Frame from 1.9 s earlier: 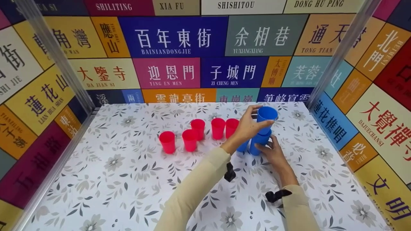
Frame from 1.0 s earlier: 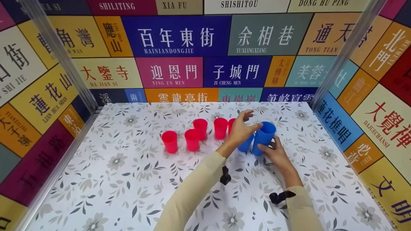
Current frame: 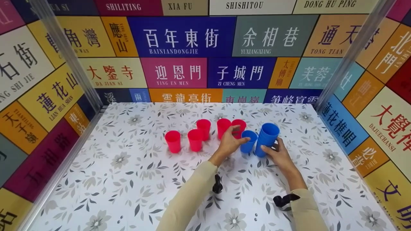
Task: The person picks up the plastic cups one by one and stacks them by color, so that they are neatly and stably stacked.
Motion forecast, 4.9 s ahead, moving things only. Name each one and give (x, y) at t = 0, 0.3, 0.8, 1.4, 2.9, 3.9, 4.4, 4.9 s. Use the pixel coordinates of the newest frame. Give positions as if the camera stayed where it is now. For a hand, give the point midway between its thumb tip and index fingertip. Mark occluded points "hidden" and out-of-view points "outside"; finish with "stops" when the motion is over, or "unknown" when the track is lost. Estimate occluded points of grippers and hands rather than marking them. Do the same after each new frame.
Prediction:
blue plastic cup: (248, 142) (248, 142) (248, 141) (248, 142) (249, 130) (262, 111) (274, 115) (271, 129)
left hand: (249, 128) (249, 131) (252, 133) (253, 135) (254, 122) (267, 102) (280, 106) (275, 109)

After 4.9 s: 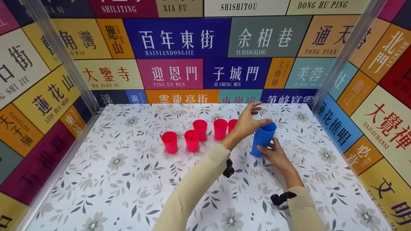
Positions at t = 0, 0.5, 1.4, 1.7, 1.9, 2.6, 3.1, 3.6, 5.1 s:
left hand: (270, 108) (253, 111) (218, 116) (206, 119) (196, 118) (176, 126) (176, 129) (174, 130) (175, 134)

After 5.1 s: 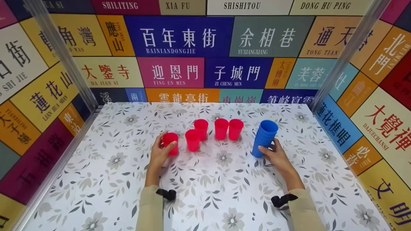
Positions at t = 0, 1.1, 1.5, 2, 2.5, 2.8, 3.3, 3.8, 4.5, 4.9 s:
red plastic cup: (235, 129) (235, 129) (235, 129) (235, 129) (235, 129) (236, 128) (236, 129) (236, 129) (238, 126) (237, 120)
right hand: (269, 138) (255, 149) (249, 141) (246, 129) (243, 126) (242, 125) (243, 124) (243, 122) (244, 119) (242, 114)

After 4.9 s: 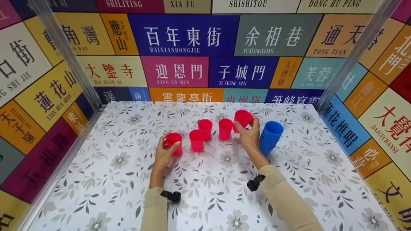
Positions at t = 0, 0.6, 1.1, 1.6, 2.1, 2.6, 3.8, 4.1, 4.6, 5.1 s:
red plastic cup: (242, 121) (232, 115) (216, 113) (201, 116) (191, 119) (184, 122) (173, 138) stops
right hand: (247, 114) (236, 109) (220, 107) (204, 110) (194, 112) (188, 115) (181, 127) (189, 125) (208, 121) (224, 117)

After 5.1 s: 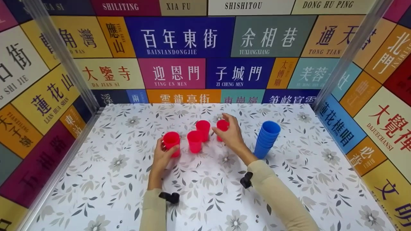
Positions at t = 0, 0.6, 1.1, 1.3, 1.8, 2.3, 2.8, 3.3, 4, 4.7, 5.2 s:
red plastic cup: (222, 129) (222, 129) (222, 129) (222, 130) (223, 130) (223, 128) (220, 123) (213, 121) (199, 120) (182, 123) (174, 127)
right hand: (221, 118) (228, 120) (229, 122) (228, 122) (228, 122) (229, 120) (225, 115) (217, 113) (203, 112) (185, 114) (178, 118)

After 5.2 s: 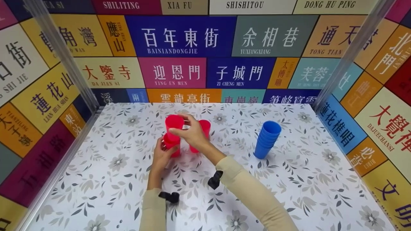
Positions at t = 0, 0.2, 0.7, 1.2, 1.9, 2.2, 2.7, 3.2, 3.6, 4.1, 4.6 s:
red plastic cup: (175, 126) (173, 128) (172, 137) stops
right hand: (178, 118) (176, 120) (177, 124) (191, 118) (209, 114) (213, 115) (212, 121) (211, 123) (210, 124) (208, 124) (211, 120)

